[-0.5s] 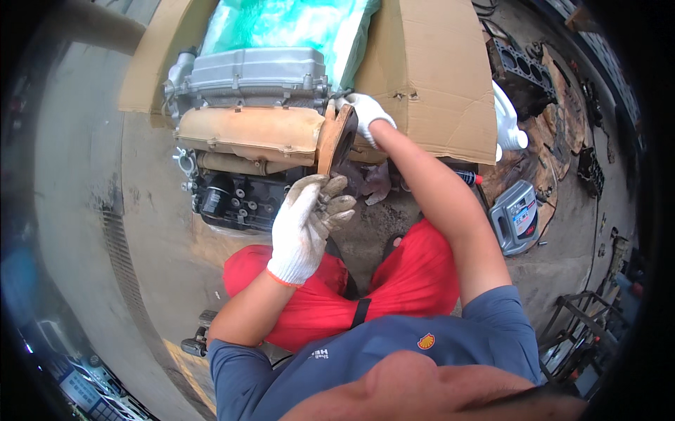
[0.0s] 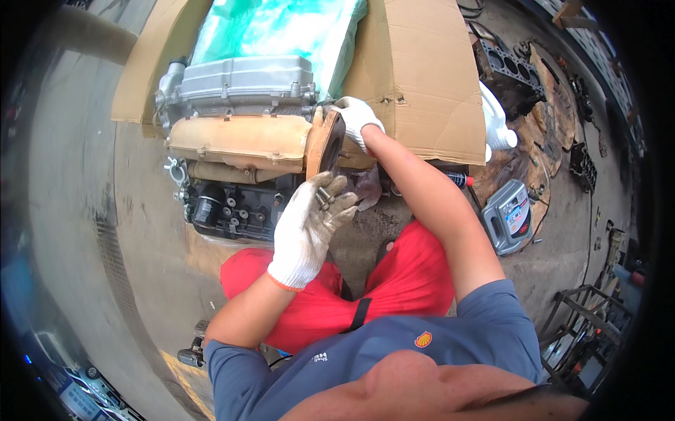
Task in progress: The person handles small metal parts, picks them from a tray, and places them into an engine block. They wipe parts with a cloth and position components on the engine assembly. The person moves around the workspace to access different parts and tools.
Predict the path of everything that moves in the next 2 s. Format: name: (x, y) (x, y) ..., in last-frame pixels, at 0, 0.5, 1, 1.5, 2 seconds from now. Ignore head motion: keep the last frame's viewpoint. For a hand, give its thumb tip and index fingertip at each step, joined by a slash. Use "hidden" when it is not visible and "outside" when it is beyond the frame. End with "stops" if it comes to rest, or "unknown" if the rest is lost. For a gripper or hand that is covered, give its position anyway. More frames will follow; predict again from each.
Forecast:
handful of small metal bolts: (325, 198) (347, 189) (346, 175) hidden hidden
left hand: (302, 183)/(327, 175) (327, 169)/(353, 158) (327, 150)/(345, 133) (376, 177)/(388, 170) (364, 156)/(367, 138)
right hand: (329, 106)/(335, 107) (345, 194)/(347, 174) (353, 176)/(348, 156) (343, 127)/(349, 119) (335, 119)/(341, 112)

